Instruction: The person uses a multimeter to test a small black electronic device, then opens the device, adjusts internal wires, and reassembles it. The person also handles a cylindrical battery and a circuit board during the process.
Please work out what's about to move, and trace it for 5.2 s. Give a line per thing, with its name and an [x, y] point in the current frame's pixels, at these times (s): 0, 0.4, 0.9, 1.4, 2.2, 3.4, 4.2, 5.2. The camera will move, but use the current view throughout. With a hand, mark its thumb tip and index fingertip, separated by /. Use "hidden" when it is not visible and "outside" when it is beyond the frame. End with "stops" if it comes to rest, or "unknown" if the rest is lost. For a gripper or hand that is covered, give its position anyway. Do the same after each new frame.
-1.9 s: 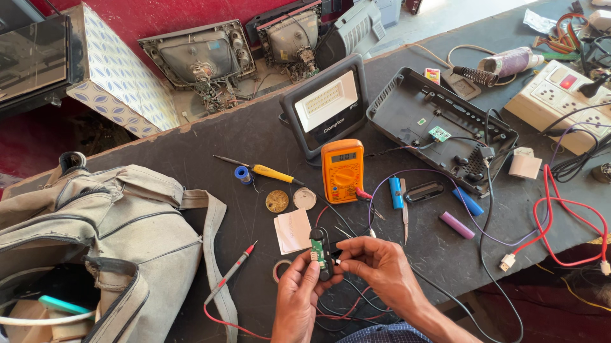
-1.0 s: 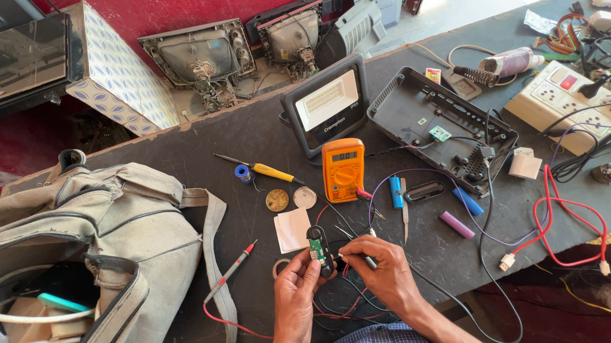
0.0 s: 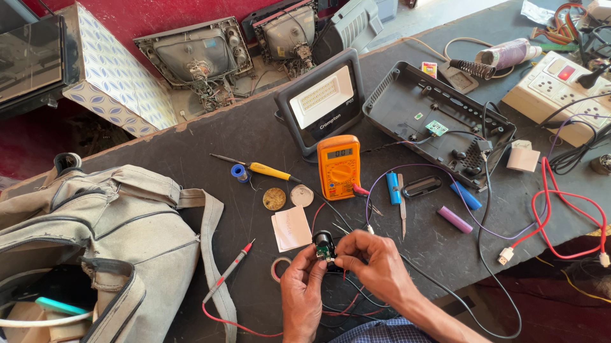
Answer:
black earbud case insert with green circuit board: [325, 248] [329, 250] [331, 250] [322, 244] [327, 246] [332, 246] [331, 245] [345, 254]
right hand: [337, 261]/[340, 253] [339, 261]/[346, 239] [339, 260]/[344, 252] [338, 264]/[335, 257] [344, 260]/[337, 255] [348, 258]/[343, 254] [342, 256]/[346, 254] [353, 271]/[343, 228]

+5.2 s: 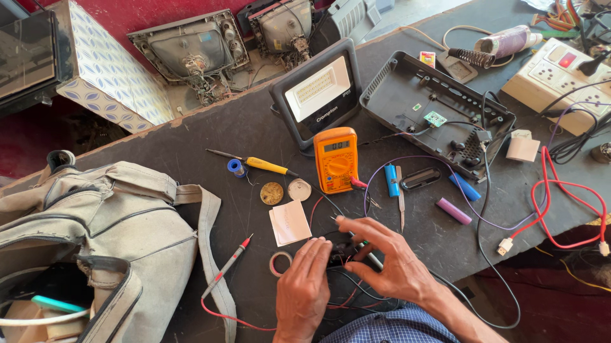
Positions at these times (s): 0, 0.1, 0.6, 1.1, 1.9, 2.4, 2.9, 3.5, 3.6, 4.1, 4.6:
black earbud case insert with green circuit board: [342, 250] [337, 250] [336, 247] [331, 254] [339, 245] [356, 228] [351, 232] [357, 225] [357, 223] [344, 232] [353, 230]
black earbud case shell with battery: [335, 261] [336, 262] [323, 263] [318, 269] [329, 264] [336, 259] [330, 264] [337, 264] [346, 264] [355, 268] [335, 261]
left hand: [321, 261]/[325, 241] [325, 263]/[327, 241] [346, 258]/[304, 222] [335, 269]/[308, 233] [336, 273]/[312, 236] [344, 275]/[328, 241] [342, 269]/[332, 239] [334, 278]/[329, 233] [332, 272]/[327, 236] [342, 287]/[337, 243] [347, 268]/[329, 245]
right hand: [350, 266]/[340, 223] [347, 261]/[341, 240] [355, 257]/[348, 248] [354, 264]/[347, 253] [359, 257]/[350, 225] [368, 244]/[365, 223] [367, 250]/[362, 226] [372, 242]/[369, 221] [375, 242]/[372, 219] [364, 242]/[358, 226] [370, 244]/[367, 227]

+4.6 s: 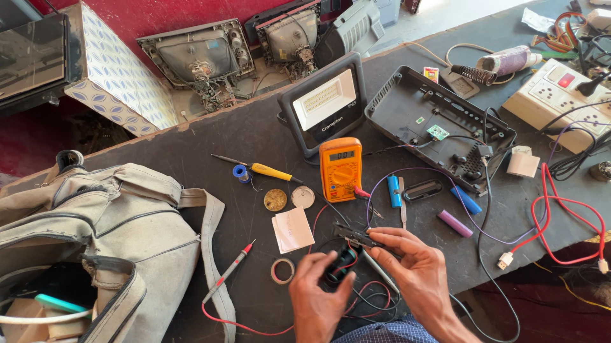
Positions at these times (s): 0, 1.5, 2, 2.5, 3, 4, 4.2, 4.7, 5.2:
black earbud case insert with green circuit board: [357, 237] [343, 230] [343, 233] [333, 234] [339, 235] [340, 238] [339, 238] [337, 249] [340, 243]
black earbud case shell with battery: [340, 268] [335, 253] [334, 253] [322, 244] [328, 247] [329, 248] [328, 245] [333, 257] [330, 253]
left hand: [350, 275]/[333, 252] [342, 249]/[321, 223] [339, 250]/[318, 221] [335, 264]/[302, 215] [349, 273]/[303, 217] [361, 285]/[310, 218] [343, 262]/[310, 220] [319, 245]/[308, 224] [310, 247]/[308, 223]
right hand: [374, 252]/[371, 234] [369, 250]/[363, 232] [363, 254]/[363, 236] [351, 266]/[351, 247] [362, 268]/[357, 251] [364, 270]/[354, 245] [363, 274]/[354, 249] [358, 279]/[358, 243] [362, 273]/[359, 249]

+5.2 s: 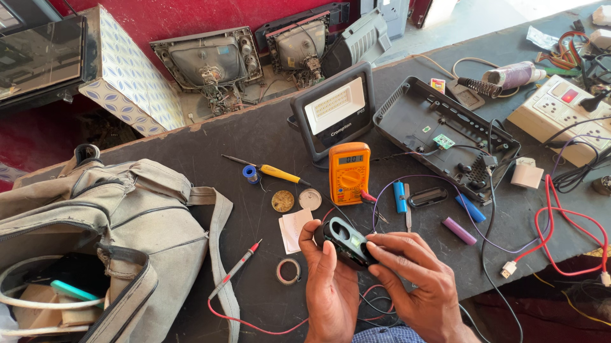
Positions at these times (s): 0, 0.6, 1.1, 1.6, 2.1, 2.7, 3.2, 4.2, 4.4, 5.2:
black earbud case insert with green circuit board: [350, 240] [350, 243] [348, 266] [348, 248] [348, 251] [351, 256] [351, 245] [353, 238] [354, 233] [356, 231]
black earbud case shell with battery: [341, 250] [338, 247] [344, 251] [345, 233] [345, 236] [349, 237] [350, 233] [355, 249] stops
left hand: [322, 242]/[319, 220] [354, 260]/[321, 224] [353, 277]/[320, 229] [346, 247]/[328, 218] [351, 258]/[332, 226] [358, 263]/[334, 227] [348, 247]/[330, 224] [340, 232]/[346, 222] [342, 231]/[347, 218] [358, 250]/[347, 222]
right hand: [371, 270]/[370, 246] [377, 271]/[375, 248] [366, 283]/[371, 248] [365, 257]/[368, 234] [370, 259]/[374, 243] [374, 263]/[379, 246] [376, 254]/[375, 221] [374, 230]/[365, 223] [377, 225]/[367, 221] [380, 258]/[372, 231]

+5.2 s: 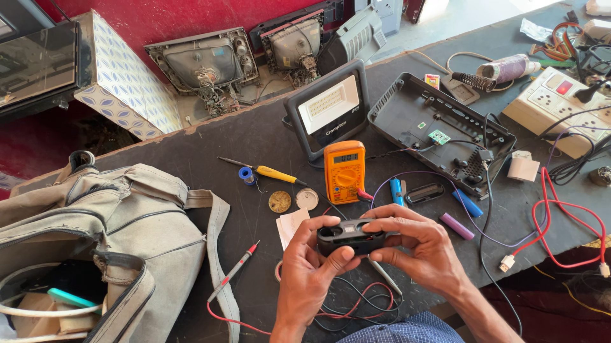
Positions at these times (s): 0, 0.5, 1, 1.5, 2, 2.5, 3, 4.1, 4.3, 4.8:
black earbud case insert with green circuit board: [349, 230] [354, 235] [364, 225] [356, 229] [355, 229] [354, 227] [353, 230] [396, 205] [389, 202] [390, 199]
black earbud case shell with battery: [350, 244] [354, 251] [353, 251] [350, 256] [350, 256] [350, 255] [350, 256] [350, 251] [351, 253] [341, 237]
left hand: [351, 249]/[340, 221] [361, 258]/[332, 211] [369, 257]/[348, 229] [364, 253]/[353, 237] [370, 250]/[356, 239] [367, 252]/[356, 240] [367, 249]/[357, 240] [351, 235]/[354, 233] [351, 236]/[351, 226] [326, 230]/[340, 224]
right hand: [374, 256]/[365, 229] [385, 242]/[377, 231] [396, 215]/[381, 212] [387, 217]/[371, 217] [385, 217]/[370, 217] [383, 215]/[368, 216] [383, 218]/[368, 218] [436, 198]/[413, 200] [426, 194]/[408, 200] [426, 195]/[417, 194]

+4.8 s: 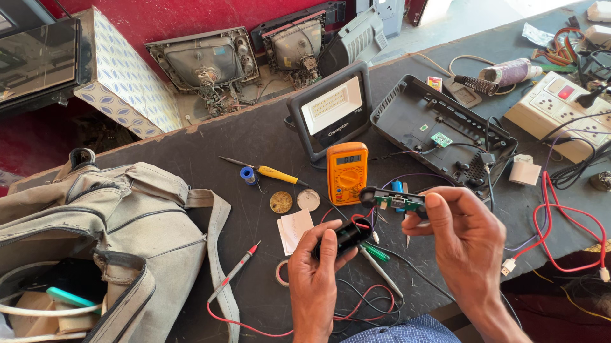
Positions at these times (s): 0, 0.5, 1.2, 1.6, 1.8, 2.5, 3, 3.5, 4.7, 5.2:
black earbud case insert with green circuit board: [393, 201] [397, 190] [387, 196] [390, 202] [402, 207] [370, 244] [364, 244] [362, 257] [377, 281] [403, 290]
black earbud case shell with battery: [344, 239] [344, 239] [363, 264] [336, 253] [337, 249] [347, 254] [341, 253] [334, 247] stops
left hand: [329, 232]/[343, 226] [320, 237]/[335, 222] [339, 239]/[360, 225] [341, 246]/[323, 211] [357, 266]/[326, 207] [347, 250]/[340, 211] [343, 249]/[337, 215] [325, 239]/[326, 211] [327, 240]/[330, 207] [341, 249]/[333, 207]
right hand: [431, 198]/[421, 197] [438, 191]/[420, 195] [425, 193]/[406, 199] [427, 198]/[412, 203] [429, 203]/[412, 207] [361, 252]/[352, 228] [352, 248]/[350, 230] [345, 262]/[346, 237] [356, 278]/[350, 269] [370, 246]/[373, 253]

